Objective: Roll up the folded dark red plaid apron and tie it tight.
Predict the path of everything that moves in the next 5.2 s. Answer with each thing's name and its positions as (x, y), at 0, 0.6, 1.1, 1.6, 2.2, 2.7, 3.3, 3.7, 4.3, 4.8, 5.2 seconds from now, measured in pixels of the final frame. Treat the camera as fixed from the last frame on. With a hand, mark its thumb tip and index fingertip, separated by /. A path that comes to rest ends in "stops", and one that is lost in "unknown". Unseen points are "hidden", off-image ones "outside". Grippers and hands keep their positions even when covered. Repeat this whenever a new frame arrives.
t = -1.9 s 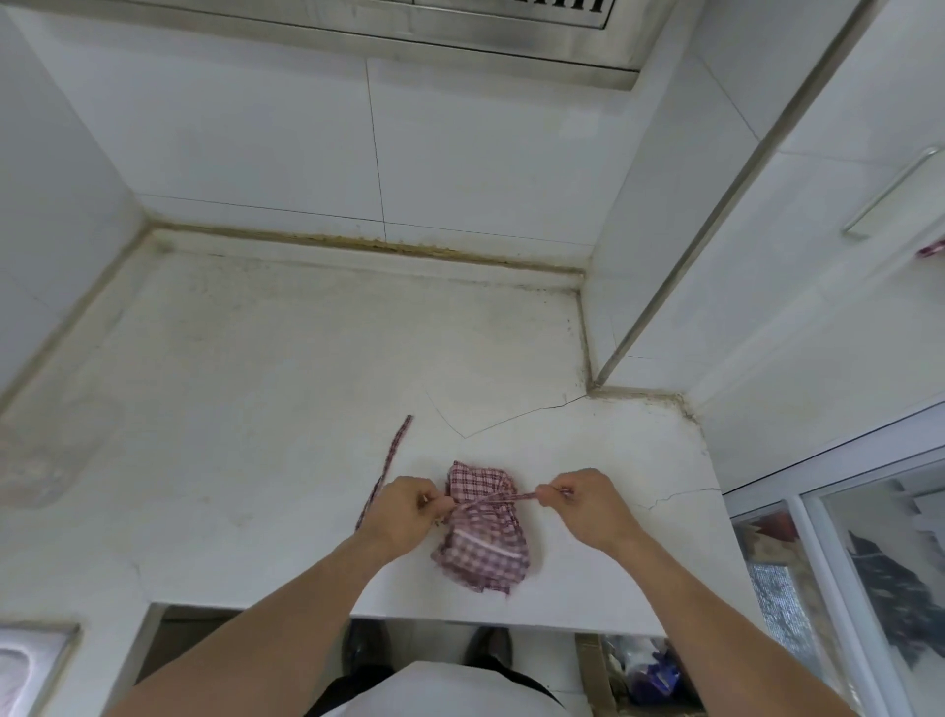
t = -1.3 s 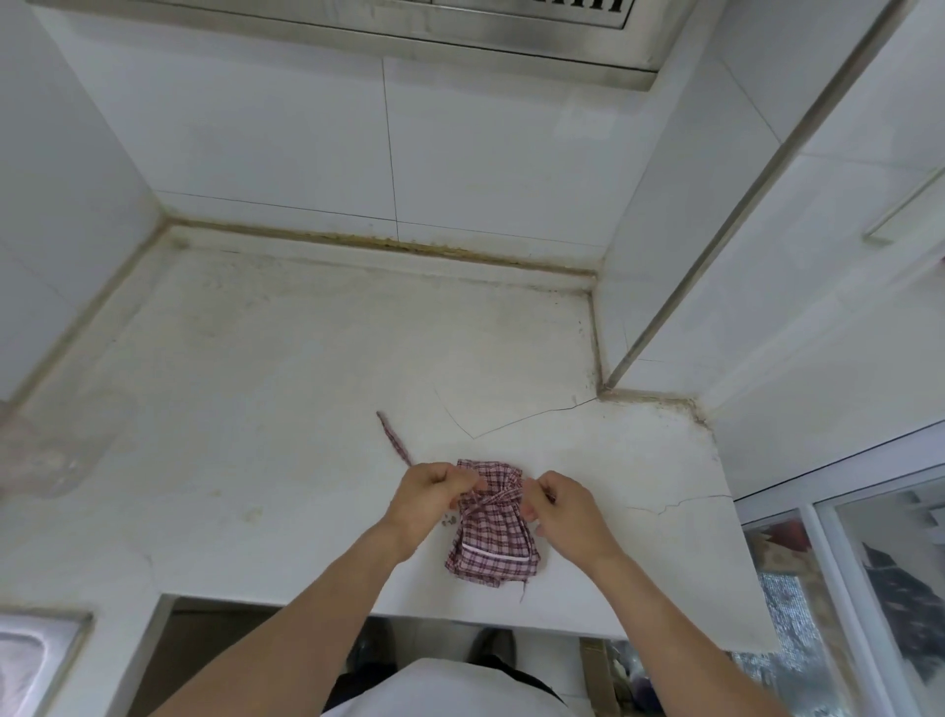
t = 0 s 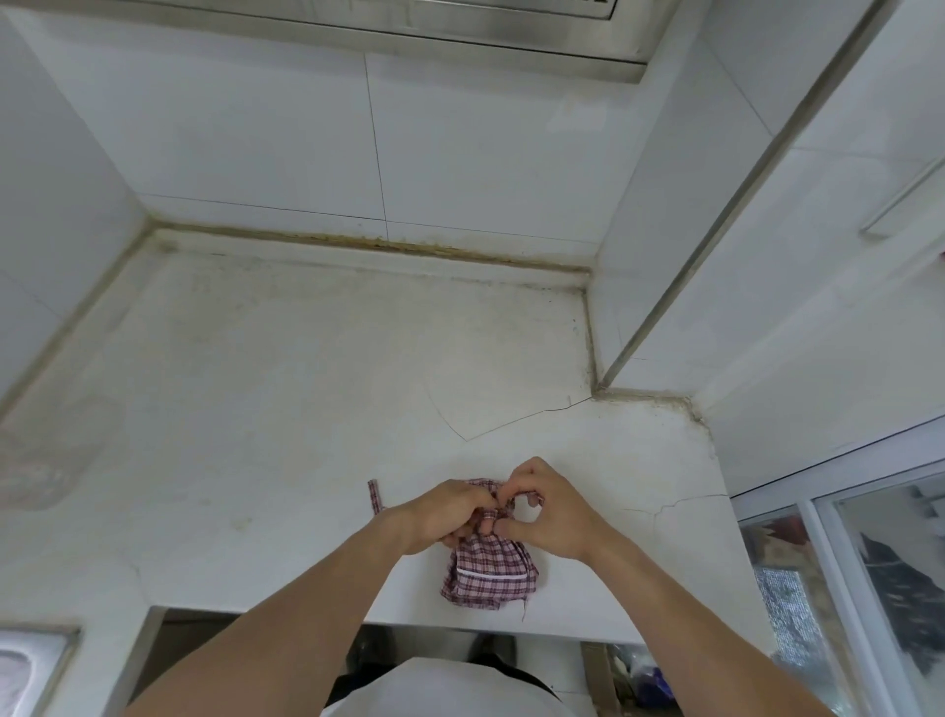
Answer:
dark red plaid apron: (489, 554) (484, 550) (483, 550) (497, 550) (493, 528) (483, 517) (483, 519) (475, 499) (474, 508) (481, 512) (482, 507)
left hand: (493, 504)/(490, 520) (489, 495)/(493, 510) (494, 495)/(500, 515) (496, 486)/(486, 493) (478, 477)/(484, 490) (473, 496)/(474, 489) (465, 471)/(468, 473) (471, 462)/(464, 477) (460, 464)/(444, 485) (462, 457)/(460, 468) (443, 447)/(451, 461)
right hand: (490, 529)/(491, 507) (478, 514)/(487, 500) (487, 516)/(489, 518) (492, 502)/(483, 500) (502, 504)/(497, 492) (471, 505)/(472, 491) (479, 482)/(489, 483) (464, 495)/(474, 482) (479, 508)/(486, 515) (482, 496)/(483, 519) (490, 502)/(505, 534)

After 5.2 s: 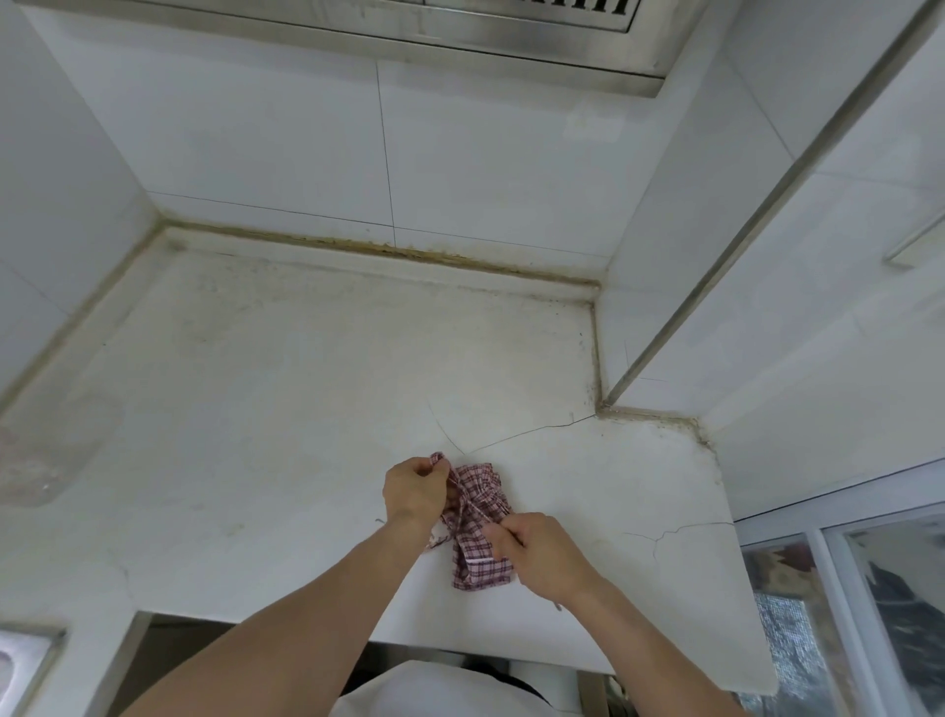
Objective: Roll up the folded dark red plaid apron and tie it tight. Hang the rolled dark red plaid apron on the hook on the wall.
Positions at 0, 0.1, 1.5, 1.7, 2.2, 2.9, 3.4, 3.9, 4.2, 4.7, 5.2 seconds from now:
dark red plaid apron: (477, 526) (477, 525) (469, 515) (468, 526) (458, 532) (462, 528) (454, 532) (511, 506) (614, 453) (944, 411) hidden
left hand: (440, 462)/(448, 477) (436, 460)/(445, 471) (428, 447)/(435, 467) (445, 469)/(436, 491) (422, 494)/(405, 483) (418, 434)/(415, 447) (415, 425)/(411, 434) (504, 393)/(512, 413) (623, 360)/(636, 388) outside unknown
right hand: (485, 522)/(498, 557) (485, 529)/(503, 564) (483, 532)/(502, 555) (482, 544)/(500, 564) (479, 545)/(493, 567) (482, 544)/(494, 567) (499, 467)/(527, 504) (571, 440)/(579, 480) (684, 422)/(670, 431) outside unknown

